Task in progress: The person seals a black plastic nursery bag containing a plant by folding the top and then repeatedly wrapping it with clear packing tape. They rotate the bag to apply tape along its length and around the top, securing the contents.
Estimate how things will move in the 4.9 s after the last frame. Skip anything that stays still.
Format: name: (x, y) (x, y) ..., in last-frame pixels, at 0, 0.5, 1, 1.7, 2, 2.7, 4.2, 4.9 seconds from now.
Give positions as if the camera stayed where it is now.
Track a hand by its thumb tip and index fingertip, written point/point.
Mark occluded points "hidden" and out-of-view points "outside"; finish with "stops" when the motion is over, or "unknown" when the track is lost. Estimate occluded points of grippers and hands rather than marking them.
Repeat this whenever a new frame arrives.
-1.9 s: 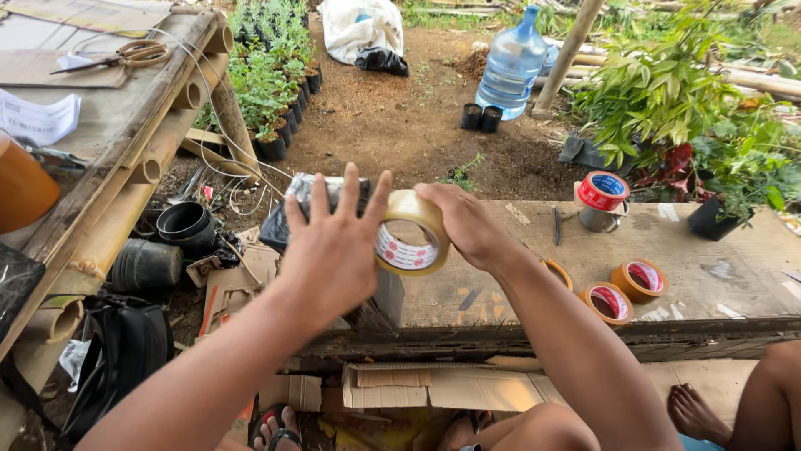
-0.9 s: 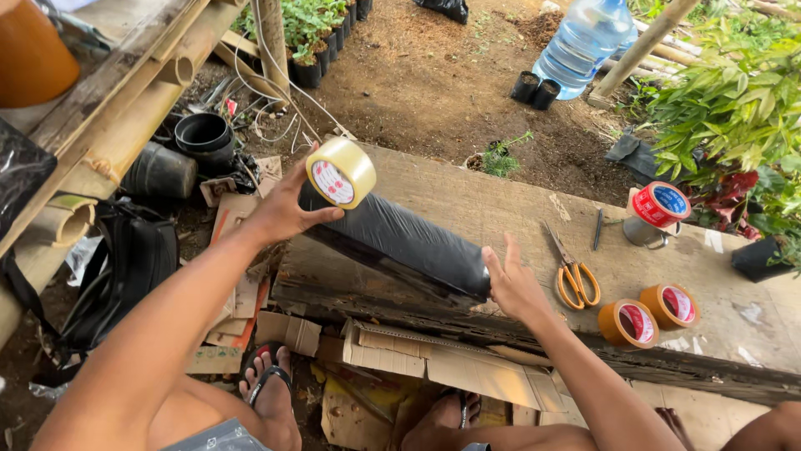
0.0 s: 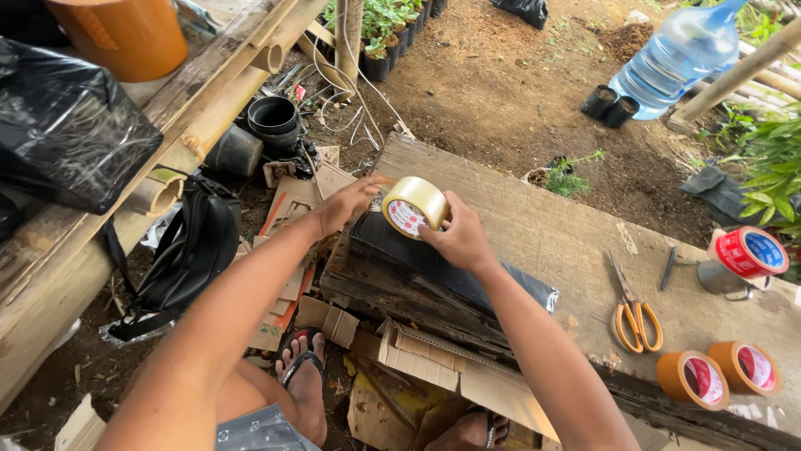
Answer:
long black plastic-wrapped package: (448, 266) (442, 272) (435, 268) (429, 268) (431, 271) (452, 275) (435, 232) (450, 256)
clear packing tape roll: (414, 208) (414, 210) (577, 288) (573, 324) (569, 328) (549, 356) (521, 366) (517, 367)
left hand: (378, 201)/(382, 178) (384, 192)/(385, 198) (382, 192)/(378, 199) (375, 195)/(372, 200) (376, 195)/(373, 200) (439, 200)/(421, 164) (520, 370)/(543, 312) (447, 192)/(419, 154)
right hand: (417, 228)/(433, 207) (420, 236)/(428, 210) (573, 276)/(571, 283) (587, 307)/(582, 323) (586, 308)/(580, 322) (580, 343)/(572, 354) (546, 358)/(528, 353) (546, 363)/(526, 359)

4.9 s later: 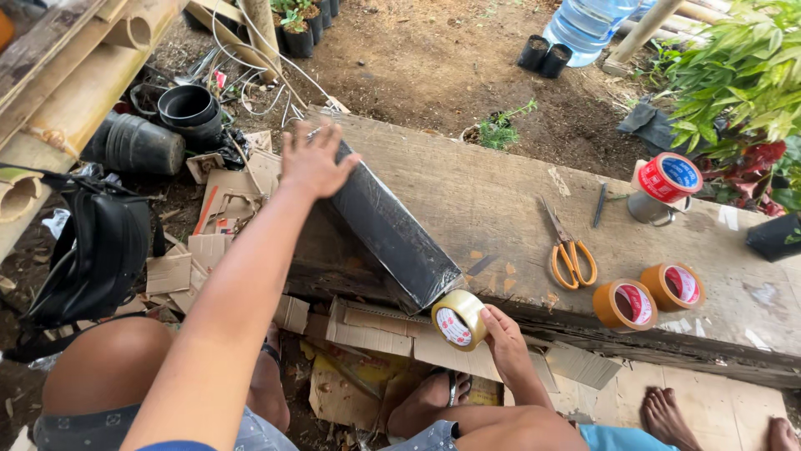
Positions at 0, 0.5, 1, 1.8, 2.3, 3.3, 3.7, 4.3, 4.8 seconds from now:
long black plastic-wrapped package: (386, 223) (360, 210) (360, 210) (360, 210) (360, 210) (367, 211) (369, 209) (359, 214) (352, 211)
clear packing tape roll: (459, 319) (464, 323) (464, 323) (464, 323) (462, 323) (352, 378) (360, 371) (380, 365) (392, 362)
left hand: (362, 156)/(331, 121) (461, 343)/(452, 331) (476, 353)/(459, 304) (479, 349)/(460, 298) (475, 347)/(457, 293) (368, 394)/(376, 318) (374, 385)/(376, 298) (392, 379)/(395, 312) (403, 374)/(396, 303)
right hand: (485, 311)/(469, 310) (491, 312)/(476, 305) (494, 304)/(493, 273) (485, 298)/(471, 278) (481, 274)/(479, 260) (450, 285)/(444, 250) (454, 279)/(435, 263) (451, 279)/(414, 237) (370, 249)/(388, 184)

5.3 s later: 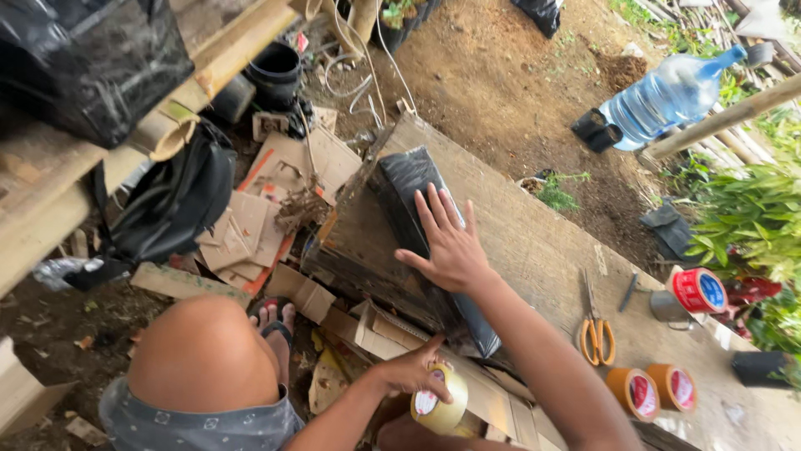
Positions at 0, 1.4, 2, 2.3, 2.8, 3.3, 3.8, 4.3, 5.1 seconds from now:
long black plastic-wrapped package: (436, 251) (505, 225) (510, 229) (517, 223) stops
clear packing tape roll: (438, 398) (428, 402) (471, 420) (601, 331) (602, 291) (674, 266) (689, 163) (661, 184) (653, 211)
left hand: (450, 400)/(438, 335) (426, 418)/(451, 381) (457, 450)/(502, 375) (592, 380)/(586, 190) (656, 229)/(628, 149) (641, 88)/(630, 89) (538, 91)/(535, 96) (532, 105)/(524, 106) (525, 111)/(514, 84)
right hand: (398, 259)/(422, 195) (495, 258)/(635, 208) (562, 224)/(597, 143) (724, 243)/(662, 138) (555, 339)/(622, 296) (729, 267)/(683, 245) outside/(725, 126) (762, 144)/(694, 155) (737, 191)/(693, 200)

